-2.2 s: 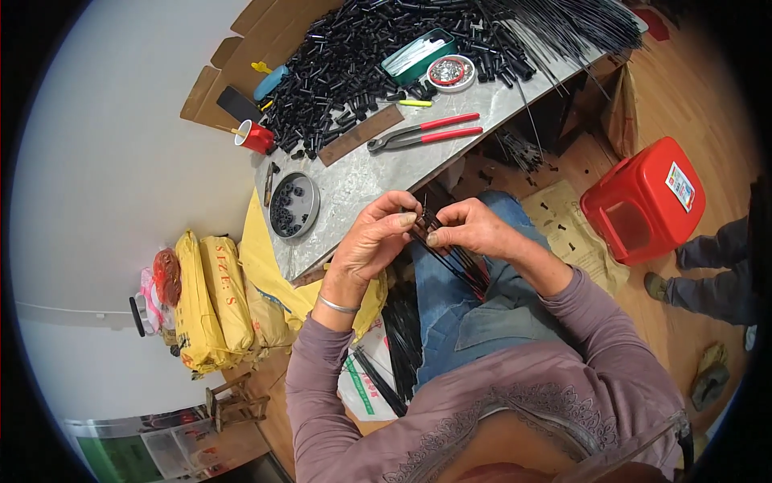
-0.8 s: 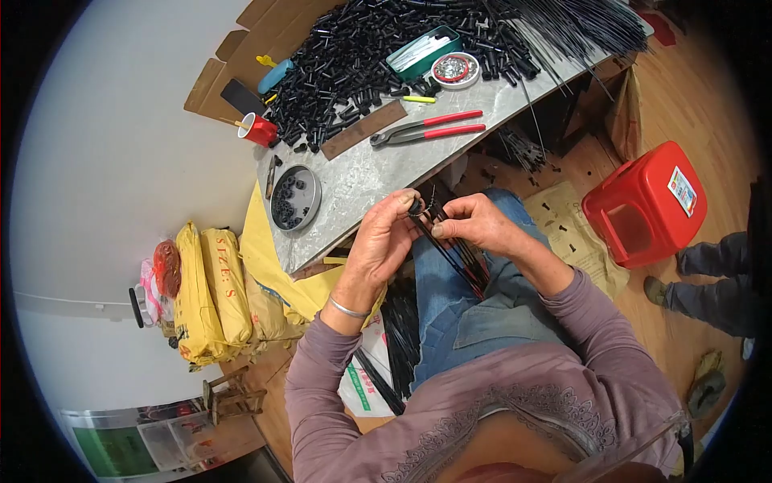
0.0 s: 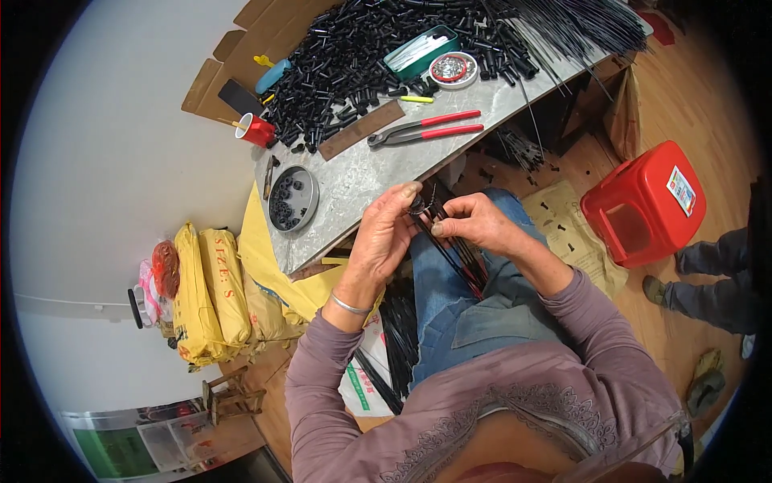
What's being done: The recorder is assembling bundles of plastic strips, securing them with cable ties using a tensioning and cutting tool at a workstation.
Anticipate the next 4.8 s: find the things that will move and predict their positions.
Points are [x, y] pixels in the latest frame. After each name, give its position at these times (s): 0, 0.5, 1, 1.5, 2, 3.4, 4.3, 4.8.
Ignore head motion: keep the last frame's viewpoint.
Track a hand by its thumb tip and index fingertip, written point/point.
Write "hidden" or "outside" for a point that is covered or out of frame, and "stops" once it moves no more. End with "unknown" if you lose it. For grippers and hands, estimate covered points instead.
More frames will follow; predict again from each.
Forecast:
bundle of black strips: [449, 250] [449, 249] [452, 248] [452, 246] [454, 242] [465, 235] [466, 256] [461, 248]
left hand: [405, 191]/[417, 189] [408, 190]/[418, 192] [413, 192]/[420, 190] [415, 188]/[419, 186] [424, 200]/[421, 182] [423, 193]/[426, 176] [431, 211]/[444, 201] [422, 188]/[418, 177]
right hand: [435, 229]/[441, 235] [437, 228]/[442, 234] [437, 228]/[443, 233] [434, 224]/[442, 232] [436, 217]/[442, 225] [439, 206]/[443, 213] [435, 233]/[446, 233] [425, 212]/[441, 216]

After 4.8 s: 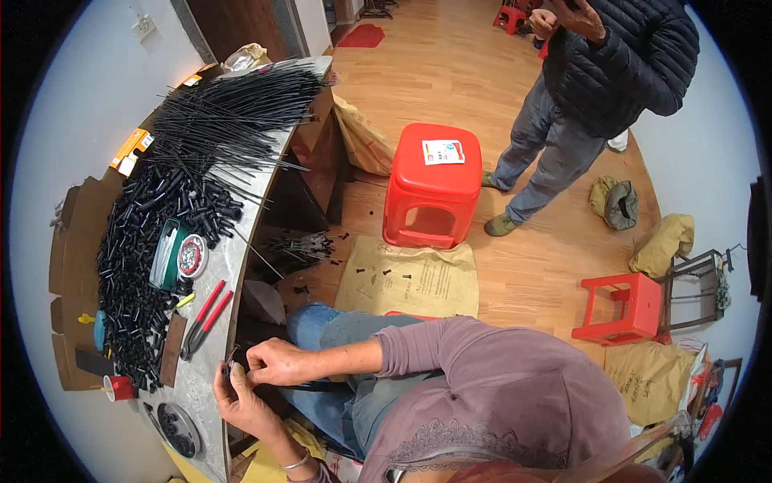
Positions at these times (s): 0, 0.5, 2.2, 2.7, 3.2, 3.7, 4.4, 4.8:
bundle of black strips: [293, 384] [242, 390] [278, 316] [300, 313] [302, 328] [311, 325] stops
white printed packet: [443, 152] [443, 152] [443, 152] [443, 152] [443, 156] [442, 170] [442, 183] [448, 184]
left hand: [228, 370]/[223, 362] [224, 385]/[217, 377] [258, 301]/[261, 308] [254, 296]/[263, 308] [248, 309]/[259, 320] [260, 305]/[270, 317] [265, 307]/[274, 318] [267, 309]/[274, 320]
right hand: [248, 382]/[263, 373] [247, 392]/[254, 385] [280, 319]/[282, 314] [315, 272]/[315, 276] [457, 162]/[471, 158] [460, 183]/[465, 190] [451, 195]/[465, 183] [450, 194]/[452, 189]

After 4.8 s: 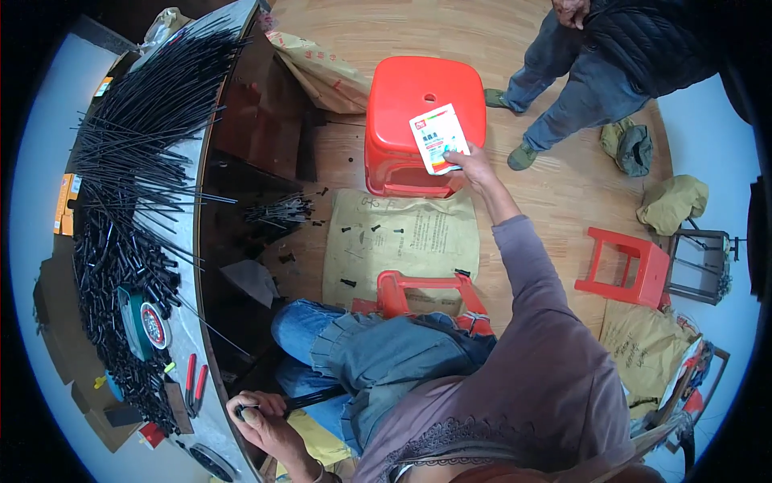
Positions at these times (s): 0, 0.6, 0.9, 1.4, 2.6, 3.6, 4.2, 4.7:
bundle of black strips: [293, 402] [293, 412] [290, 417] [291, 424] [294, 419] stops
white printed packet: [440, 139] [350, 200] [339, 217] [320, 247] stops
left hand: [244, 407]/[255, 402] [247, 422]/[259, 413] [251, 430]/[260, 418] [254, 437]/[262, 424] [260, 430]/[270, 421] [265, 427]/[273, 417] stops
right hand: [444, 154]/[446, 145] [388, 222]/[369, 193] unknown

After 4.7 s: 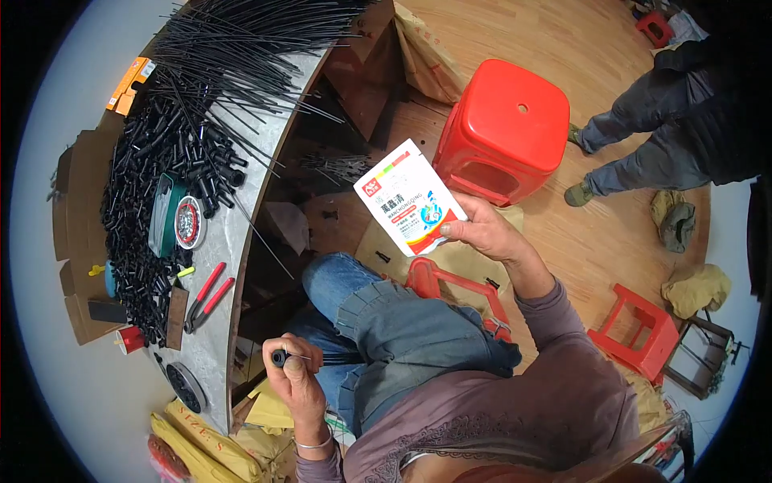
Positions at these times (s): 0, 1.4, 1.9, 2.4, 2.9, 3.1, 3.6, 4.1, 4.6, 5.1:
bundle of black strips: [326, 359] [330, 358] [339, 351] [342, 350] [339, 352] [337, 353] [339, 349] [347, 334] [340, 337] [337, 341]
white printed packet: [410, 198] [518, 112] [528, 124] stops
left hand: [293, 361]/[298, 354] [295, 358]/[301, 352] [298, 344]/[305, 342] [303, 341]/[306, 341] [300, 341]/[305, 340] [300, 344]/[304, 341] [302, 340]/[306, 338] [313, 322]/[316, 323] [303, 322]/[309, 324] [299, 327]/[306, 327]
right hand: [439, 230]/[425, 200] [522, 137]/[522, 120] [494, 190]/[495, 174] [520, 172]/[532, 149] [516, 179]/[531, 152] [517, 179]/[531, 152] [528, 147]/[535, 129] [523, 148]/[528, 136] [525, 150]/[526, 137] [529, 158]/[525, 141]

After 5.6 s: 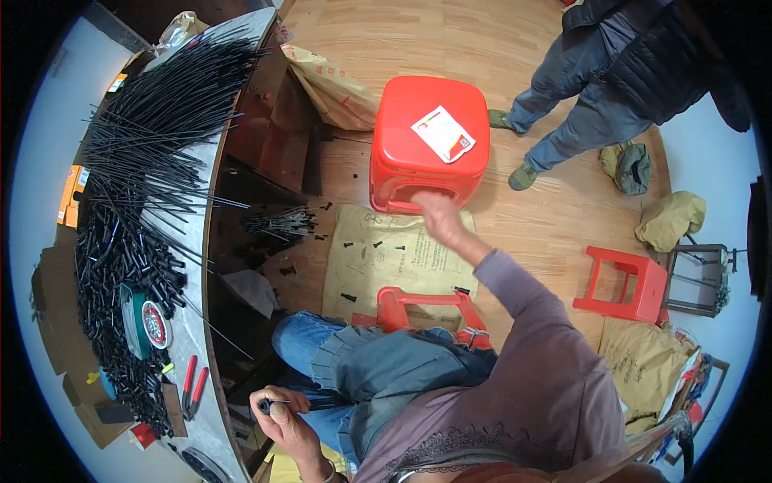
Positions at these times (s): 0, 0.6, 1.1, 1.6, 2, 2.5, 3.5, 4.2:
bundle of black strips: [311, 403] [306, 414] [266, 434] [286, 457] outside stops
red-handled cutting pliers: [193, 389] [193, 389] [193, 389] [193, 389] [193, 389] [193, 389] [190, 385] [246, 439]
left hand: [274, 405]/[281, 399] [248, 422]/[276, 413] [228, 437]/[257, 428] [237, 455]/[259, 442] [234, 480]/[246, 460] [238, 479]/[258, 464] outside/[251, 463] [232, 479]/[250, 454]
right hand: [427, 210]/[417, 201] [314, 364]/[298, 353] [277, 451]/[251, 424] [267, 453]/[259, 450] [258, 474]/[242, 474] [265, 473]/[255, 476] [201, 383]/[191, 376] [245, 419]/[231, 437]

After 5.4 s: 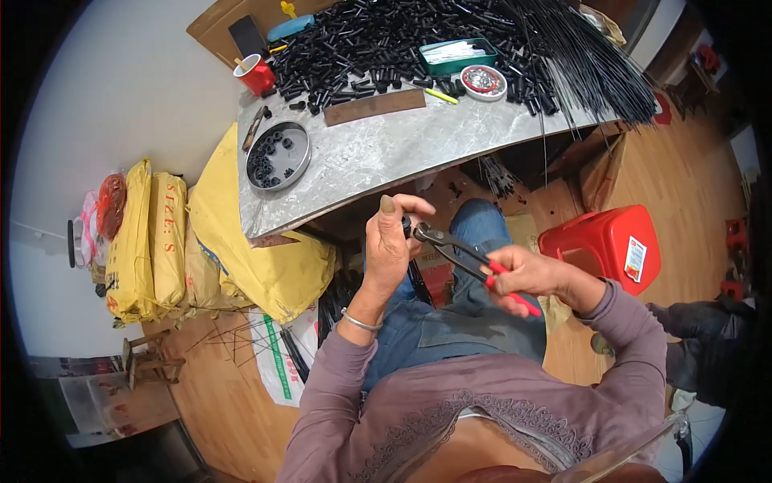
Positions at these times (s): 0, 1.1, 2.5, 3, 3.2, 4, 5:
bundle of black strips: [415, 273] [411, 277] [418, 277] [419, 278] [416, 275] [414, 249] [426, 253]
red-handled cutting pliers: [473, 262] [481, 255] [479, 265] [477, 276] [477, 275] [473, 70] [478, 60]
left hand: [382, 195]/[427, 220] [383, 207]/[428, 226] [396, 206]/[441, 237] [398, 206]/[440, 241] [393, 202]/[435, 237] [372, 186]/[419, 207] [386, 187]/[432, 210]
right hand: [491, 285]/[492, 286] [502, 287]/[498, 275] [493, 292]/[473, 284] [479, 295]/[489, 315] [481, 294]/[484, 310] [484, 82]/[493, 80] [488, 75]/[498, 73]

